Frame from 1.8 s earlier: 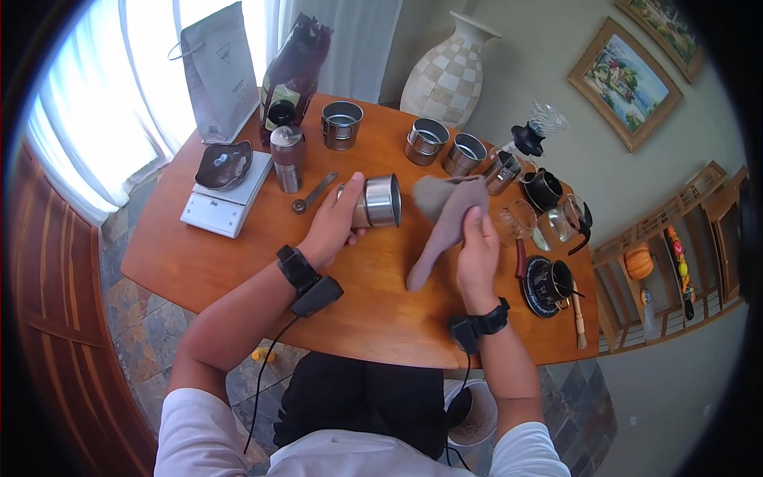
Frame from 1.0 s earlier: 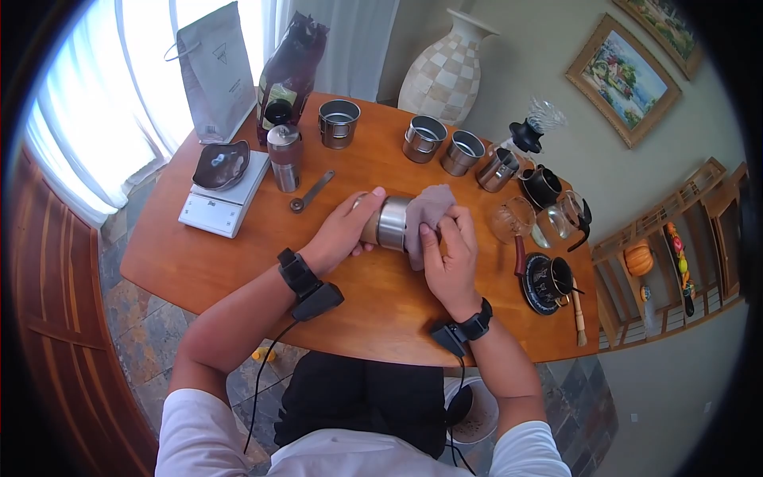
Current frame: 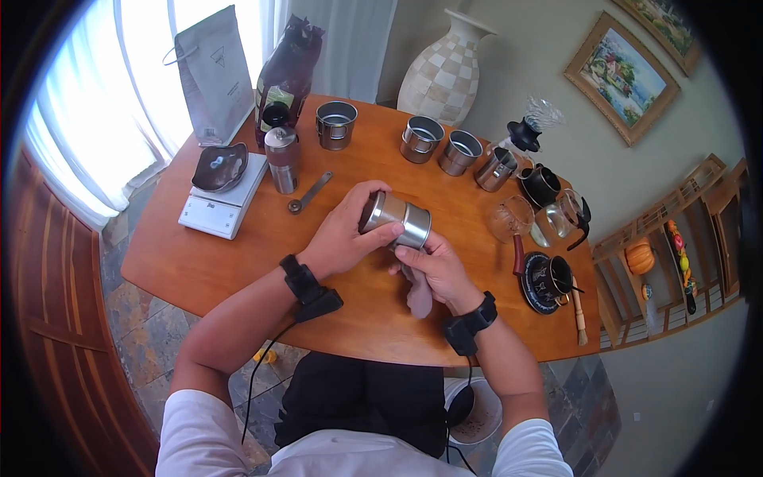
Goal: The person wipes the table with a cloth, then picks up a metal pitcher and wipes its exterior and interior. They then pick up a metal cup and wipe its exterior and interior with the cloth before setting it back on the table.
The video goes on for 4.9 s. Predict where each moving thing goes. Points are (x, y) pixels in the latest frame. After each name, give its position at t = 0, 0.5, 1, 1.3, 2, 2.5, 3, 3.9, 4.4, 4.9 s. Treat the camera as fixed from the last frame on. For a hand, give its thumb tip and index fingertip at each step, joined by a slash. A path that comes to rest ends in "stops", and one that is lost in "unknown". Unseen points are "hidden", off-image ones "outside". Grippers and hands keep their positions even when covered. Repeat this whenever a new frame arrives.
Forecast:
steel cup with tan band: (397, 219) (402, 217) (393, 225) (409, 216) (412, 218) (390, 195) (397, 230) (405, 227) (407, 243) (397, 243)
gray cleaning cloth: (417, 290) (437, 289) (416, 221) (439, 289) (437, 286) (452, 217) (428, 202) (405, 277) (433, 212) (426, 220)
left hand: (391, 221)/(387, 190) (399, 232)/(392, 189) (375, 194)/(383, 230) (402, 233)/(400, 186) (403, 254)/(402, 188) (400, 225)/(375, 173) (410, 256)/(400, 200) (406, 265)/(402, 200) (405, 235)/(407, 236) (393, 218)/(395, 216)
right hand: (399, 246)/(389, 229) (414, 243)/(402, 224) (399, 257)/(396, 251) (422, 233)/(408, 229) (424, 238)/(413, 234) (466, 204)/(449, 193) (414, 235)/(416, 202) (412, 237)/(404, 224) (426, 229)/(424, 220) (421, 233)/(421, 227)

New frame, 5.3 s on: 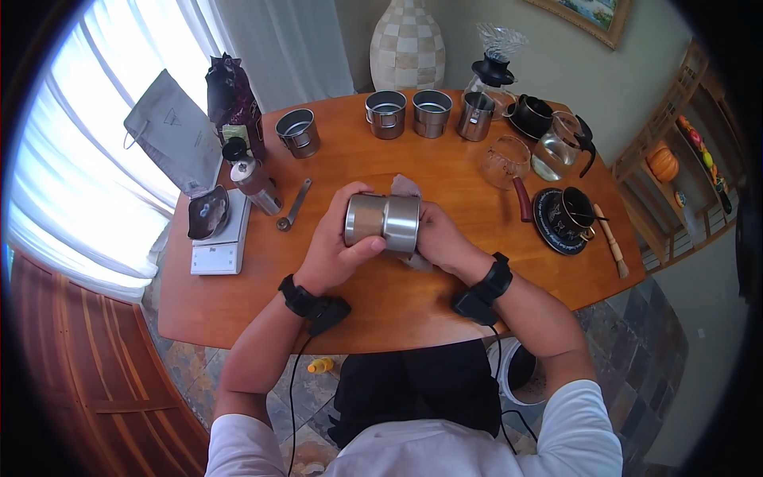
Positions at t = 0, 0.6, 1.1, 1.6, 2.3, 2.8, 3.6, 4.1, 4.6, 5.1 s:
steel cup with tan band: (383, 223) (370, 211) (348, 204) (368, 216) (369, 215) (340, 188) (336, 120) stops
steel cup with brown band: (298, 132) (298, 132) (298, 132) (298, 132) (298, 132) (298, 132) (298, 132) (296, 131) (345, 157) (352, 191)
gray cleaning cloth: (407, 191) (400, 212) (396, 189) (398, 241) (399, 244) (388, 231) (354, 152) (357, 176) (363, 210) (425, 191)
left hand: (382, 235)/(370, 189) (346, 199)/(363, 192) (321, 186)/(356, 197) (353, 204)/(359, 193) (355, 202)/(353, 191) (311, 179)/(323, 181) (320, 177)/(311, 173) (307, 177)/(315, 174) (300, 177)/(310, 175) (314, 179)/(351, 189)
right hand: (395, 219)/(385, 222) (391, 211)/(382, 209) (399, 220)/(398, 186) (383, 243)/(372, 250) (372, 266)/(372, 240) (392, 206)/(401, 212) (336, 122)/(341, 119) (303, 159)/(296, 133) (359, 172)/(358, 164) (435, 150)/(421, 150)

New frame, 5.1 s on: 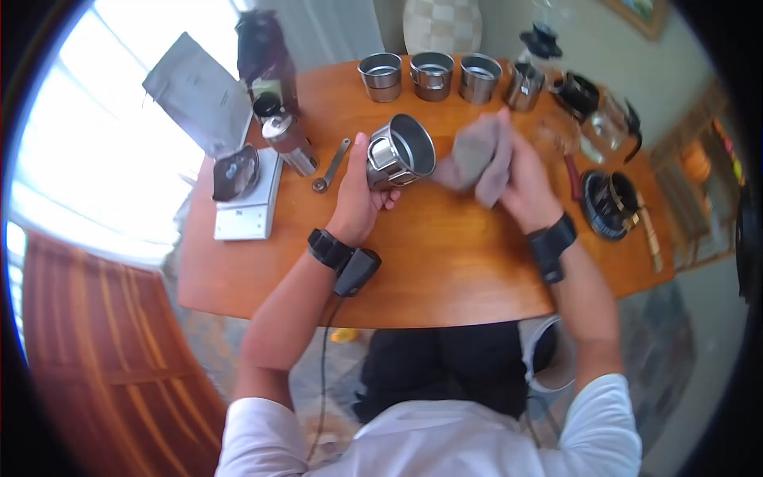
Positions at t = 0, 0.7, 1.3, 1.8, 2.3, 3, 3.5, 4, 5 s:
steel cup with brown band: (398, 153) (401, 180) (376, 168) (380, 184) (410, 198) (408, 206) (422, 196) (385, 156) (425, 186)
gray cleaning cloth: (479, 157) (421, 220) (460, 161) (445, 189) (457, 200) (447, 206) (463, 202) (471, 135) (464, 173)
left hand: (360, 136)/(398, 149) (388, 156)/(407, 165) (359, 139)/(402, 160) (383, 148)/(424, 163) (422, 191)/(418, 166) (416, 171)/(419, 198) (432, 186)/(429, 162) (360, 135)/(396, 154) (423, 171)/(420, 150)
right hand: (492, 115)/(476, 114) (420, 234)/(408, 202) (509, 141)/(463, 123) (440, 193)/(440, 150) (448, 190)/(442, 168) (452, 190)/(446, 169) (439, 202)/(435, 192) (495, 132)/(493, 119) (454, 181)/(448, 173)

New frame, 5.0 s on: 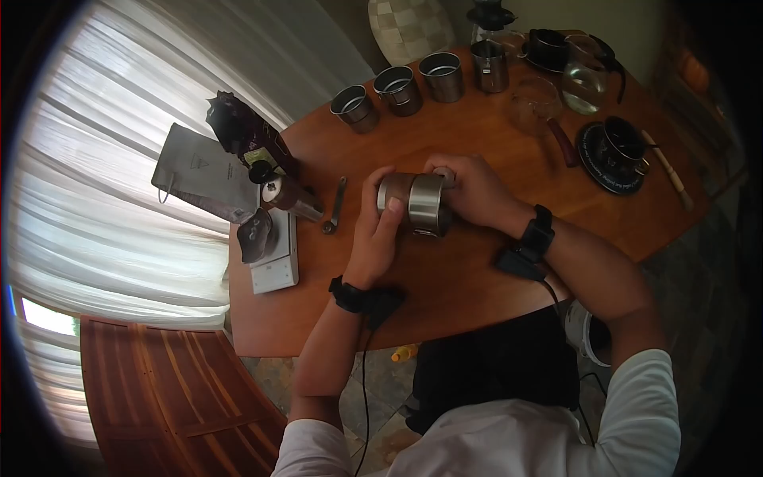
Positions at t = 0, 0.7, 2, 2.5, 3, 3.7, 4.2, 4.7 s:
steel cup with brown band: (414, 203) (426, 200) (422, 214) (411, 212) (368, 200) (395, 209) (365, 191) (375, 195)
gray cleaning cloth: (446, 179) hidden hidden (441, 185) (431, 158) (430, 165) (428, 172) (393, 197)
left hand: (396, 195)/(393, 173) (414, 212)/(405, 179) (411, 222)/(398, 181) (389, 197)/(406, 195) (316, 189)/(366, 178) (363, 193)/(395, 194) (318, 184)/(362, 178) (333, 180)/(380, 180)
right hand: (438, 190)/(431, 184) (431, 194)/(421, 191) (425, 199)/(416, 198) (429, 183)/(418, 172) (433, 152)/(420, 152) (404, 259)/(414, 238) (434, 145)/(421, 170) (414, 217)/(401, 204)

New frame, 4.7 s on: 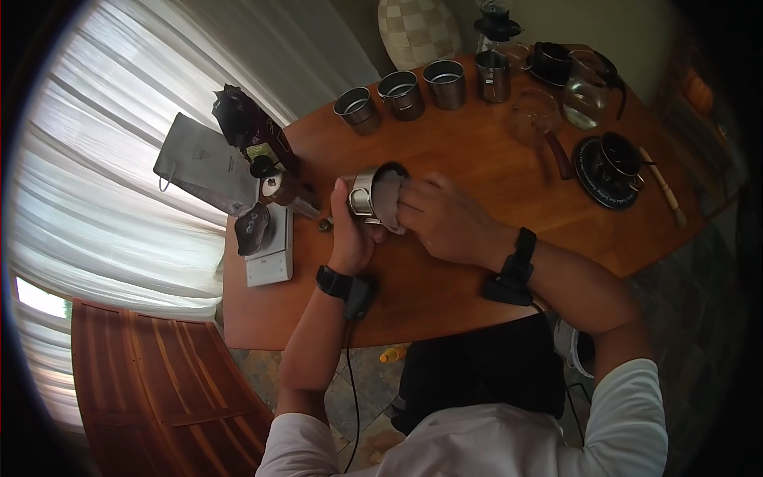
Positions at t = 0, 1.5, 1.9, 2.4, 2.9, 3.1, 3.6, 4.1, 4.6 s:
steel cup with brown band: (372, 197) (398, 206) (404, 205) (384, 178) (357, 158) (327, 141) (317, 133) stops
gray cleaning cloth: (390, 199) hidden (454, 234) (418, 225) (380, 193) (358, 175) (338, 159) (361, 168) (459, 231)
left hand: (332, 179)/(378, 182) (379, 192)/(397, 197) (402, 219)/(387, 177) (348, 181)/(367, 175) (329, 179)/(357, 172) (332, 180)/(355, 175) (354, 183)/(351, 176) (351, 183)/(353, 176) (354, 185)/(358, 177)
right hand: (408, 220)/(397, 207) (403, 243)/(397, 221) (413, 185)/(401, 206) (408, 211)/(401, 191) (357, 168)/(364, 160) (328, 149)/(334, 142) (314, 142)/(319, 133) (331, 147)/(344, 128) (458, 212)/(470, 165)

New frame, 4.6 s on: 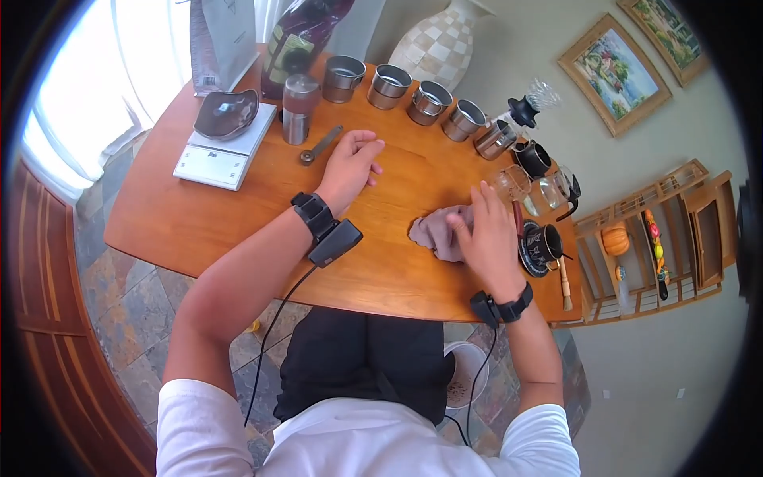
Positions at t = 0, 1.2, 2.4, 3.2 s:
gray cleaning cloth: (441, 231) (410, 257) (236, 225) (265, 244)
left hand: (381, 142)/(375, 138) (399, 158)/(398, 151) (245, 292)/(248, 248) (275, 295)/(265, 255)
right hand: (453, 216)/(478, 190) (401, 290)/(415, 231) (448, 284)/(455, 250) (469, 302)/(478, 281)

